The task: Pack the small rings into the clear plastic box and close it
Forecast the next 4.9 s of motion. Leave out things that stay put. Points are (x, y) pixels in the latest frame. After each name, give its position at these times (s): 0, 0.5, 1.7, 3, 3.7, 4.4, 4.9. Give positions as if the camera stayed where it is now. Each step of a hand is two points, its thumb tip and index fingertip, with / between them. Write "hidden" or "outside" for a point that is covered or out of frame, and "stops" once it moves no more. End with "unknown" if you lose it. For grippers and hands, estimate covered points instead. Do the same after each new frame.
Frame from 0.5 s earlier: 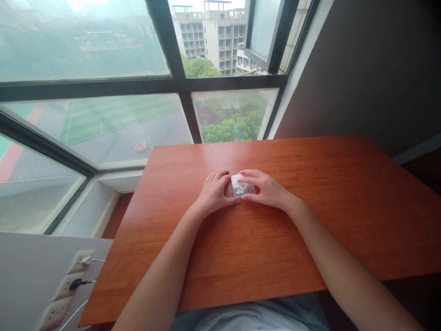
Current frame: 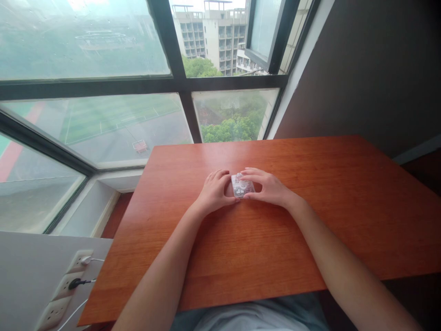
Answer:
clear plastic box base: (242, 187) (243, 187) (280, 171) (287, 177) stops
clear plastic box lid: (242, 184) (243, 184) (280, 169) (287, 174) stops
bunch of small rings: (242, 188) (243, 188) (280, 172) (287, 177) stops
left hand: (239, 201)/(235, 179) (240, 197)/(236, 175) (231, 187)/(230, 187) (240, 202)/(249, 195) stops
right hand: (246, 197)/(239, 179) (246, 197)/(239, 179) (275, 176)/(275, 159) (235, 197)/(237, 205) stops

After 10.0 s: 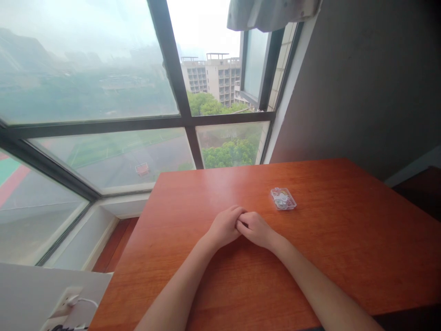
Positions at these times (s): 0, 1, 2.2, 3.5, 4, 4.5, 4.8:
clear plastic box base: (283, 200) (277, 200) (250, 208) (240, 211) (240, 211) (200, 195) (196, 199)
clear plastic box lid: (283, 197) (277, 197) (251, 206) (243, 206) (250, 200) (256, 195) (254, 197)
bunch of small rings: (283, 200) hidden (250, 209) (240, 211) (239, 212) (216, 206) (203, 203)
left hand: (240, 227)/(248, 219) (244, 224)/(249, 220) (239, 221)/(241, 204) (251, 224)/(244, 198) (250, 224)/(243, 198) (203, 204)/(198, 184) (201, 205)/(193, 185)
right hand: (237, 223)/(242, 231) (270, 196)/(268, 194) (247, 217)/(245, 198) (239, 216)/(235, 199) (252, 204)/(246, 191) (256, 197)/(252, 189) (253, 199)/(250, 191)

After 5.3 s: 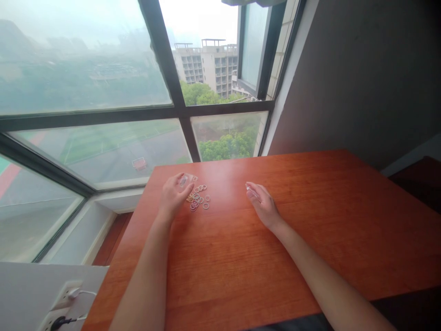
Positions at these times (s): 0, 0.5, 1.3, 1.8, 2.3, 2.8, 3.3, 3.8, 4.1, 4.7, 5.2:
clear plastic box base: (187, 182) (195, 193) (195, 190) (222, 197) (217, 193) stops
clear plastic box lid: (251, 191) (249, 192) (248, 194) (246, 195) (240, 201) (234, 198) stops
left hand: (193, 184)/(185, 175) (200, 194)/(198, 186) (199, 190)/(192, 172) (225, 206)/(220, 183) (219, 202)/(212, 184) (204, 201)/(200, 188) (196, 198)/(199, 199) (193, 208)/(198, 198) (196, 209)/(198, 205) (199, 192)/(205, 185) (199, 196)/(202, 190)
right hand: (249, 193)/(246, 185) (247, 195)/(245, 187) (244, 199)/(244, 186) (240, 203)/(244, 183) (241, 206)/(244, 190) (236, 206)/(236, 190) (241, 201)/(240, 189) stops

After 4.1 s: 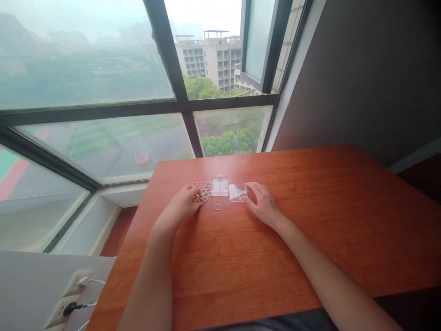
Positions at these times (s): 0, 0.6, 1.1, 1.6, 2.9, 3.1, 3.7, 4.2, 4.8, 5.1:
left hand: (200, 203)/(201, 200) (203, 186)/(209, 180) (203, 190)/(206, 185) (200, 190)/(203, 188) (231, 215)/(238, 217) (255, 233)/(254, 237) (253, 225)/(257, 228) stops
right hand: (245, 197)/(243, 186) (246, 195)/(243, 186) (245, 197)/(243, 188) (216, 214)/(215, 213) (250, 195)/(250, 198) (248, 197)/(245, 199) (250, 201)/(255, 213) stops

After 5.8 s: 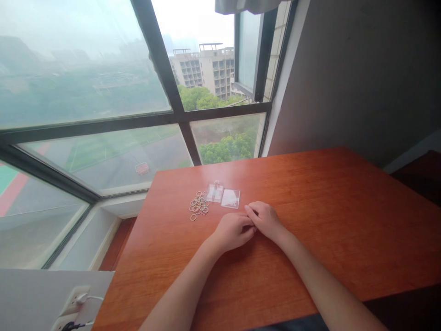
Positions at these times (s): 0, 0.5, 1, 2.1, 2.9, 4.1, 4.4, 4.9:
clear plastic box base: (214, 193) (214, 193) (214, 193) (214, 193) (214, 193) (246, 199) stops
bunch of small rings: (198, 206) (198, 206) (198, 206) (198, 206) (200, 208) (238, 211) (237, 210) (240, 220)
left hand: (251, 230)/(254, 233) (252, 230)/(255, 233) (251, 230)/(254, 234) (251, 230)/(255, 233) (200, 192)/(201, 188) (243, 212)/(241, 199) (242, 211)/(241, 199) (234, 214)/(242, 211)
right hand: (247, 207)/(254, 218) (247, 208)/(254, 218) (247, 208)/(253, 218) (247, 207)/(253, 218) (247, 208)/(247, 214) (254, 208)/(254, 194) (256, 208)/(256, 190) (254, 207)/(253, 195)

